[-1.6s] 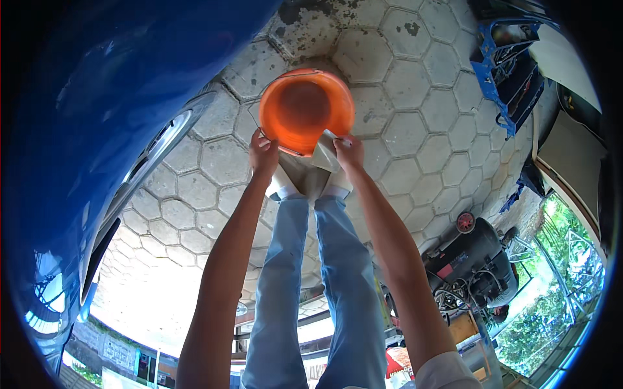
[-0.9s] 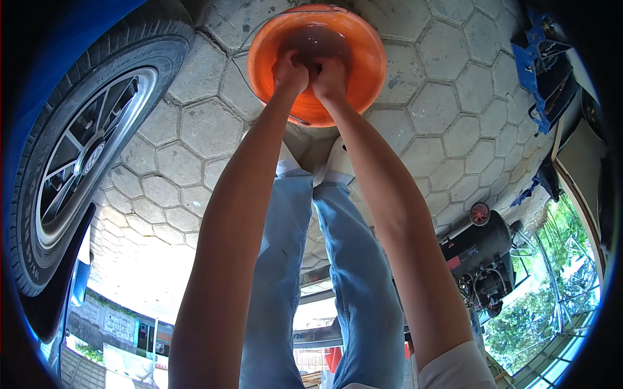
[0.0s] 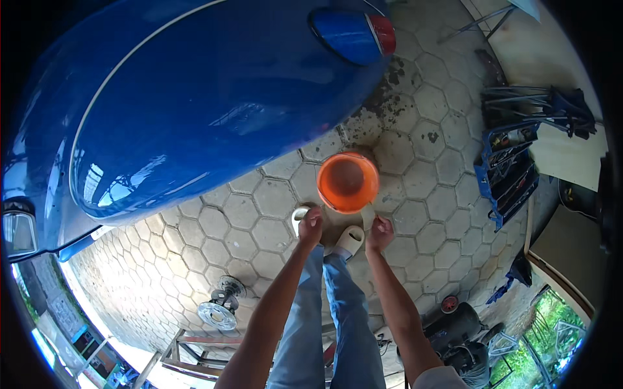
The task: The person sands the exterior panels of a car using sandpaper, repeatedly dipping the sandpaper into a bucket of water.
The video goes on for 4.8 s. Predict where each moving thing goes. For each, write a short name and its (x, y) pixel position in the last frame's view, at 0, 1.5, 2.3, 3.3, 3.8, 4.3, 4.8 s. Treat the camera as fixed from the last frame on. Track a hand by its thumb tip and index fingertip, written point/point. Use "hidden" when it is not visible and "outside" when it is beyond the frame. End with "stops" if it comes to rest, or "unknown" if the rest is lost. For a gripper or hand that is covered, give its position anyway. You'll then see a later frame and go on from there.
olive-gray sandpaper sheet: (368, 218) (152, 59) hidden hidden hidden hidden hidden
left hand: (320, 216)/(318, 207) (120, 136)/(82, 142) unknown
right hand: (376, 217)/(377, 214) (158, 48)/(161, 30) unknown

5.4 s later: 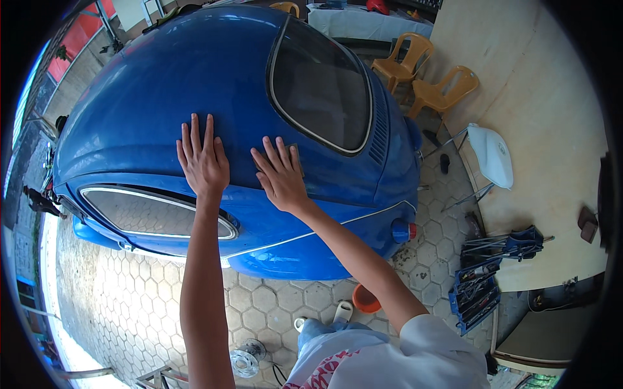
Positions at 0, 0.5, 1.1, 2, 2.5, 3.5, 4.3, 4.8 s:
olive-gray sandpaper sheet: (280, 163) (262, 121) (272, 127) (276, 147) (285, 162) (342, 230) (340, 246) (345, 237)
left hand: (215, 137)/(209, 116) (214, 138)/(208, 117) (216, 137)/(211, 116) (213, 138)/(208, 118) (209, 152)/(205, 128) (326, 228)/(321, 212) (325, 246)/(325, 237) (329, 231)/(332, 226)
right hand: (258, 173)/(254, 149) (237, 123)/(235, 99) (243, 126)/(243, 102) (249, 150)/(247, 124) (270, 173)/(265, 148) (348, 241)/(358, 222) (351, 251)/(356, 245) (361, 241)/(361, 237)

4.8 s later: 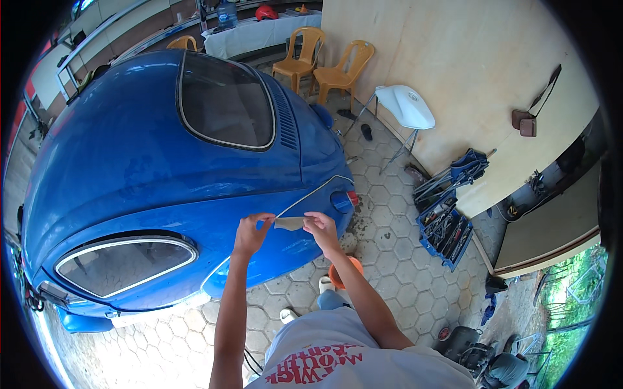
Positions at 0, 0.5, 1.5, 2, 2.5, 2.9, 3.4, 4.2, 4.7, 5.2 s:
olive-gray sandpaper sheet: (289, 223) (287, 163) (282, 158) (280, 162) (276, 166) (232, 151) (232, 163) (165, 171) (162, 175) (159, 179)
left hand: (273, 222)/(274, 217) (186, 182)/(174, 164) stops
right hand: (304, 221)/(304, 217) (273, 169)/(272, 167) (261, 170)/(274, 154) (258, 177)/(273, 155) (254, 185)/(268, 161) (217, 195)/(213, 158) (231, 205)/(216, 174) (168, 222)/(153, 186) unknown

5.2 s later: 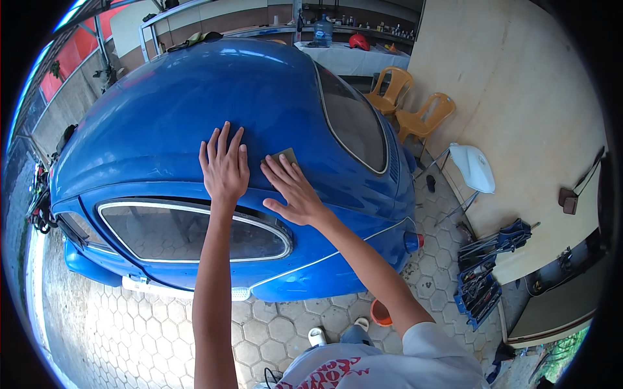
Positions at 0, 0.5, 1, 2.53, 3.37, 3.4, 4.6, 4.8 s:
olive-gray sandpaper sheet: (283, 165) (282, 169) (283, 161) (303, 120) (301, 93) (299, 90) (302, 98) (302, 73)
left hand: (241, 145)/(238, 128) (240, 146)/(235, 126) (237, 147)/(234, 129) (234, 145)/(233, 128) (267, 117)/(262, 99) (266, 115)/(260, 97) (265, 116)/(256, 100) (270, 113)/(262, 98)
right hand: (262, 205)/(266, 165) (264, 216)/(266, 171) (257, 201)/(267, 159) (274, 137)/(293, 110) (278, 103)/(291, 86) (276, 94)/(289, 80) (285, 133)/(287, 98) (281, 73)/(293, 66)

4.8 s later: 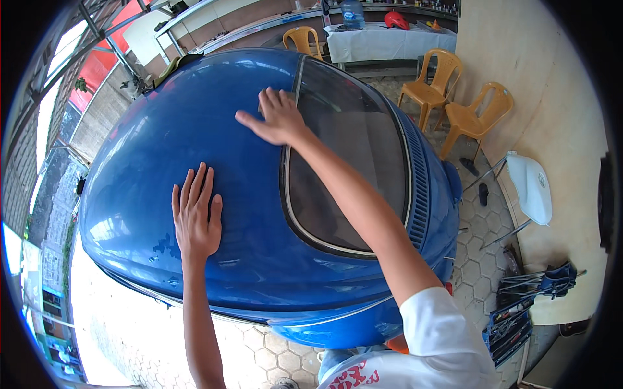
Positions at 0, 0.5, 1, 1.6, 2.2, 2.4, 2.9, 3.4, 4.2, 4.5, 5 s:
olive-gray sandpaper sheet: (275, 102) (262, 105) (245, 177) (238, 180) (224, 139) (214, 213) (200, 213) (208, 214) (212, 250) (169, 233) (165, 233)
left hand: (216, 195)/(209, 170) (201, 191)/(188, 169) (195, 192)/(187, 171) (191, 191)/(188, 172) (170, 218)/(159, 197) (166, 222)/(158, 202) (161, 221)/(154, 202) (164, 222)/(155, 203) (145, 247)/(135, 226) (142, 247)/(137, 225) (136, 244)/(126, 225)
right hand: (239, 117)/(267, 91) (228, 149)/(235, 118) (222, 212)/(230, 160) (221, 197)/(219, 166) (203, 150)/(207, 125) (211, 240)/(196, 210) (193, 232)/(187, 197) (195, 233)/(191, 197) (200, 269)/(192, 232) (157, 253)/(155, 212) (151, 253)/(156, 203)

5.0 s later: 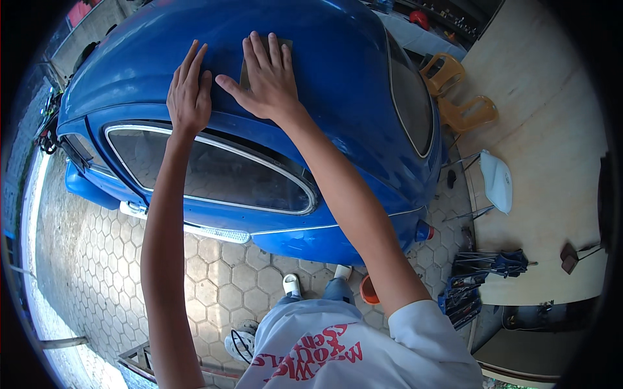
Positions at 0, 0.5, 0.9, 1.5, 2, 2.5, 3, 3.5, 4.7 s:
olive-gray sandpaper sheet: (268, 63) (251, 76) (259, 78) (339, 152) (394, 279) (368, 282) (379, 287) (392, 292) (346, 199)
left hand: (203, 71)/(204, 46) (193, 75)/(192, 52) (193, 70)/(197, 47) (275, 168)/(285, 145) (356, 271)/(356, 269) (361, 273)/(357, 273) (356, 290)/(353, 294) (363, 273)/(361, 283) (240, 209)/(240, 196)
right hand: (223, 83)/(257, 40) (206, 118)/(232, 57) (208, 118)/(240, 57) (328, 162)/(324, 144) (393, 280)/(397, 273) (364, 281)/(368, 275) (352, 304)/(352, 301) (396, 291)/(396, 290) (322, 198)/(358, 191)

